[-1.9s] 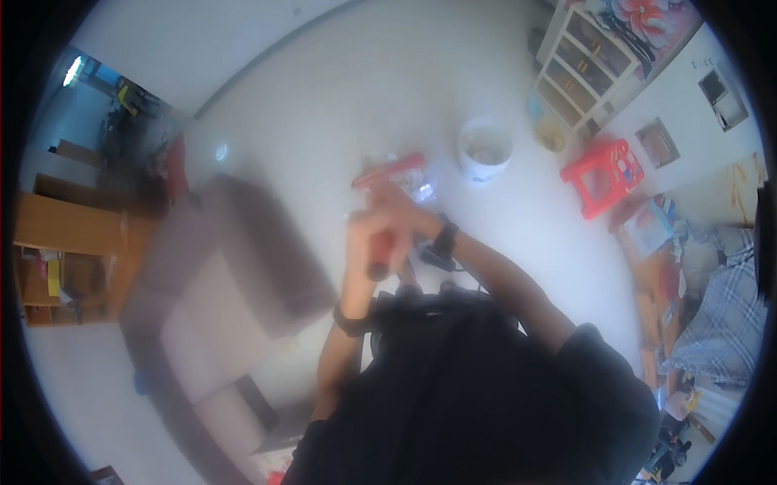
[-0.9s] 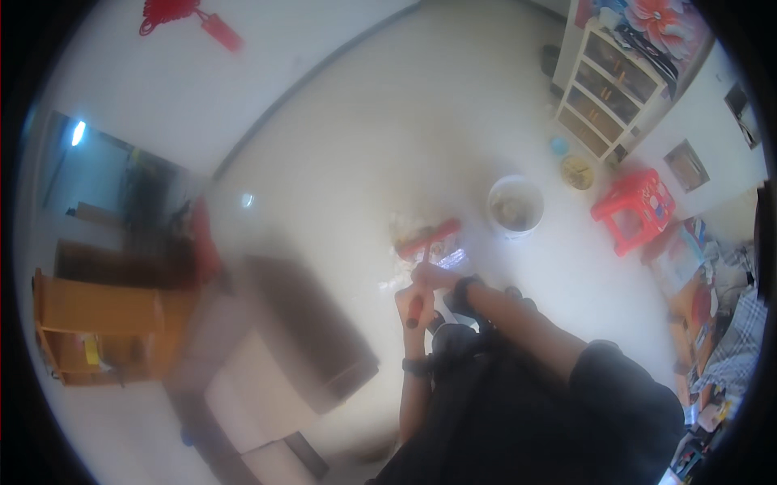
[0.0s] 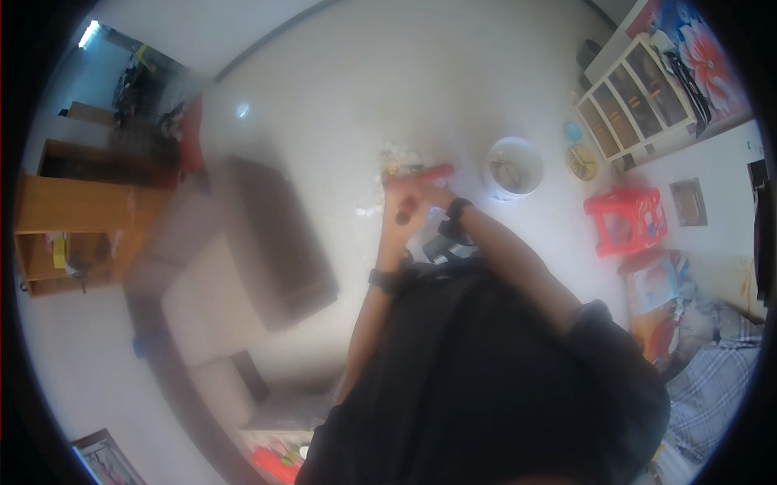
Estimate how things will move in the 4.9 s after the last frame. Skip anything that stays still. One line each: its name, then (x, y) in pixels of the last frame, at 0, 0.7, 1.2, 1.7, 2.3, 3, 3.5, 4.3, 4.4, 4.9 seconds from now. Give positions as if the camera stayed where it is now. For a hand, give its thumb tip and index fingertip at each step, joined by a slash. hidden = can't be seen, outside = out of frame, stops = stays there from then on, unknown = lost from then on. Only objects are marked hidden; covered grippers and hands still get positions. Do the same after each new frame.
red broom: (419, 179) (431, 186) (448, 186) (441, 187) (431, 205) (442, 206) (453, 217) (439, 205) (426, 191) (437, 206)
pile of paper scraps and wrappers: (402, 170) (409, 171) (425, 173) (428, 185) (415, 209) (422, 203) (428, 204) (402, 208) (396, 208) (403, 199)
left hand: (430, 191)/(424, 199) (436, 193)/(430, 194) (456, 206)/(450, 209) (486, 244)/(480, 248) (482, 249)/(473, 247) (477, 247)/(469, 241) (473, 224)/(467, 225) (456, 204)/(451, 211) (448, 196)/(443, 204) (455, 206)/(450, 211)
right hand: (402, 202)/(396, 197) (412, 199)/(407, 190) (427, 213)/(419, 204) (446, 234)/(449, 230) (446, 240)/(445, 232) (437, 236)/(435, 226) (441, 225)/(438, 214) (431, 221)/(428, 212) (425, 220)/(422, 211) (426, 228)/(421, 215)

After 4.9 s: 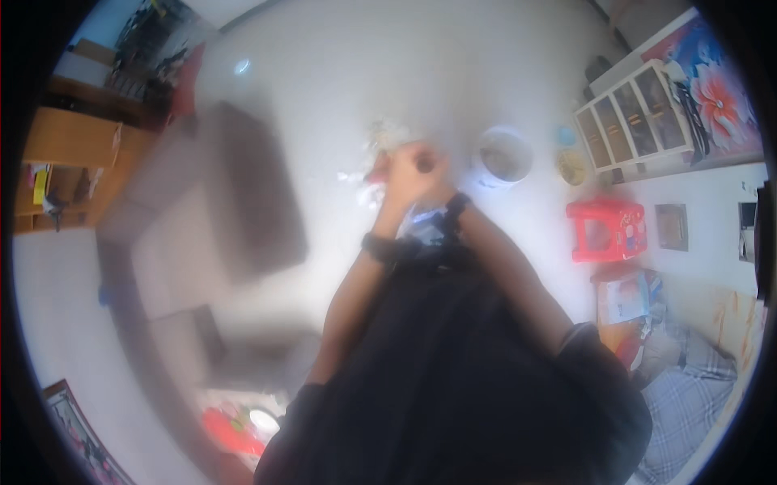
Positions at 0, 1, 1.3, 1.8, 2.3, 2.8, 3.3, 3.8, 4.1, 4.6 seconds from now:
red broom: (415, 162) (422, 165) (432, 171) (392, 165) (401, 187) (407, 173) (410, 185) (416, 213) (409, 217) (345, 235)
pile of paper scraps and wrappers: (382, 152) (386, 163) (385, 166) (398, 142) (394, 156) (404, 148) (367, 153) (353, 174) (366, 192) (389, 185)
left hand: (434, 160)/(428, 164) (442, 165)/(436, 170) (448, 173)/(443, 176) (431, 174)/(424, 181) (424, 192)/(419, 192) (424, 176)/(419, 180) (415, 187)/(407, 190) (412, 212)/(400, 214) (416, 235)/(403, 235) (373, 332)/(360, 345)
right hand: (401, 186)/(397, 174) (406, 199)/(401, 185) (407, 197)/(405, 185) (388, 196)/(383, 187) (391, 197)/(390, 193) (400, 203)/(395, 197) (391, 202)/(392, 197) (378, 222)/(380, 216) (384, 238)/(386, 231) (353, 291)/(356, 282)

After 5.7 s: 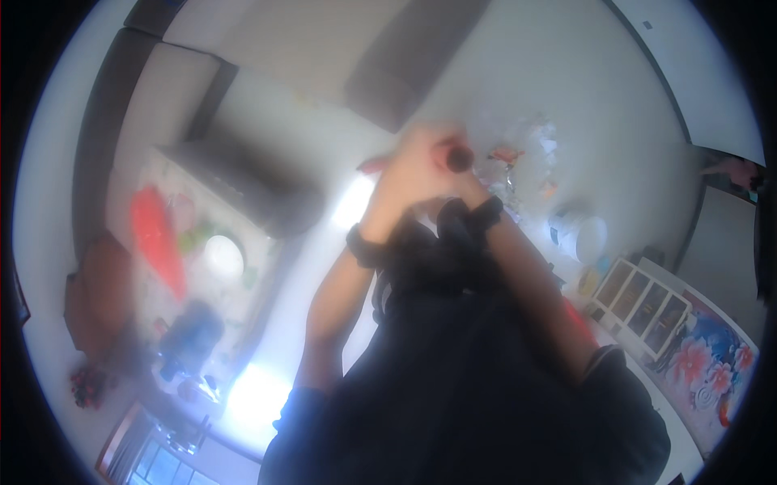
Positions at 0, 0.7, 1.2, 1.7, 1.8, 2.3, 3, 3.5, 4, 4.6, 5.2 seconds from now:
red broom: (444, 156) (391, 120) (399, 131) stops
teal long-handled dustpan: (498, 228) (498, 228) (498, 228) (498, 228) (498, 228) (498, 228) (504, 228) (503, 229) (517, 237) (568, 257) (587, 254)
left hand: (458, 158)/(451, 151) (391, 71)/(378, 41) (368, 181)/(369, 179) (412, 206)/(416, 204) (417, 220)/(422, 219) (447, 285)/(445, 286) (504, 272)/(503, 268) (538, 269)/(534, 265) (567, 289)/(565, 279) (632, 304)/(630, 296) (653, 294)/(647, 290)
right hand: (411, 168)/(412, 161) (382, 98)/(394, 79) (400, 173)/(396, 169) (473, 264)/(467, 252) (480, 291)/(475, 277) (478, 338)/(476, 329) (545, 286)/(559, 281) (538, 271)/(543, 268) (596, 299)/(600, 291) (689, 332)/(688, 325) (698, 311)/(696, 310)

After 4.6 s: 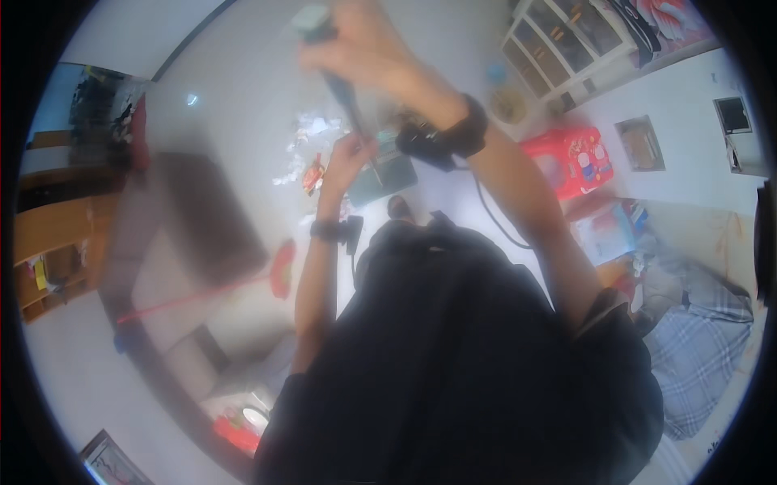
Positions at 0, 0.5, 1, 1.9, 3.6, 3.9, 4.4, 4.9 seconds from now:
teal long-handled dustpan: (380, 173) (405, 125) (419, 110) (415, 112) (401, 99) (408, 120) (376, 170) (388, 195)
left hand: (375, 142)/(373, 138) (422, 61)/(421, 70) (429, 39)/(426, 47) (437, 48)/(428, 48) (445, 53)/(442, 56) (411, 77)/(407, 78) (411, 150)/(407, 142) (427, 191)/(417, 182)
right hand: (301, 62)/(313, 53) outside outside outside outside outside (386, 117)/(383, 113) (444, 168)/(441, 177)

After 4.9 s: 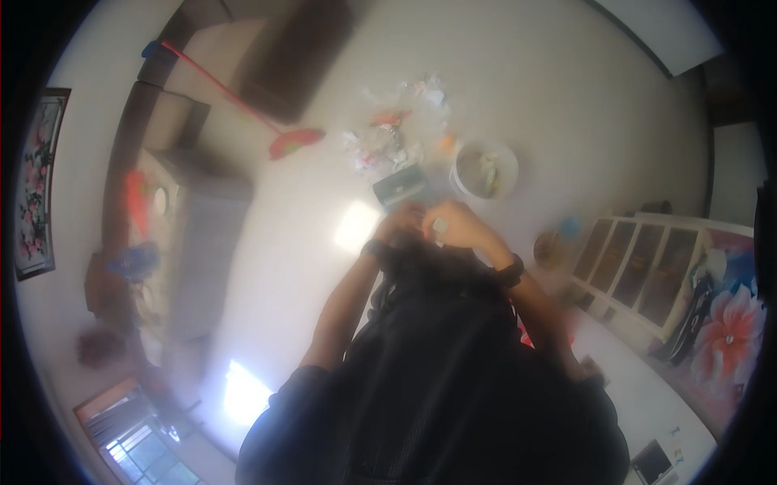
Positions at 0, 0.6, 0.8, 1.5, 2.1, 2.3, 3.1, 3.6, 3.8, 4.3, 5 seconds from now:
teal long-handled dustpan: (403, 190) (430, 220) (422, 225) (361, 205) (335, 223) (336, 216) (342, 199) (344, 209) (343, 205) (355, 192) (358, 190)
left hand: (421, 224)/(424, 210) (425, 264)/(426, 241) (408, 254)/(418, 240) (325, 233)/(340, 232) (286, 222)/(301, 220) (280, 216)/(296, 218) (271, 220)/(289, 220) (284, 217)/(289, 211) (281, 211)/(282, 208) (291, 198)/(292, 193) (231, 215)/(238, 212)
right hand: (437, 230)/(428, 233) (411, 256)/(405, 255) (402, 251)/(396, 250) (322, 245)/(322, 245) (274, 234)/(276, 232) (274, 225)/(276, 222) (279, 227)/(282, 218) (276, 218)/(283, 210) (275, 212)/(280, 209) (296, 199)/(301, 192) (264, 212)/(269, 216)

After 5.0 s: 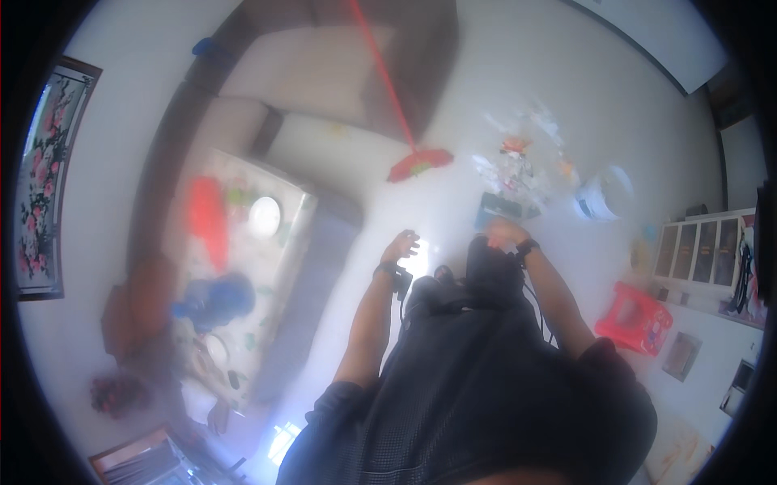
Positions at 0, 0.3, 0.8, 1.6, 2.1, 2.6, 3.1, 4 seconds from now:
red broom: (404, 126) (404, 126) (398, 108) (477, 149) (462, 179) (500, 157) (542, 157) (532, 157)
pile of paper scraps and wrappers: (520, 158) (520, 158) (520, 158) (520, 158) (520, 158) (587, 185) (603, 182) (586, 142)
left hand: (416, 234)/(413, 232) (394, 224)/(400, 227) (353, 37)/(347, 35) (459, 114)/(451, 111) (475, 182)/(471, 176) (546, 198)/(549, 196) (584, 193)/(584, 192) (569, 182)/(565, 181)
right hand: (486, 228)/(485, 233) (391, 156)/(387, 160) (378, 35)/(387, 26) (414, 90)/(425, 77) (440, 176)/(451, 165) (495, 177)/(504, 167) (539, 164)/(543, 164) (526, 169)/(527, 171)

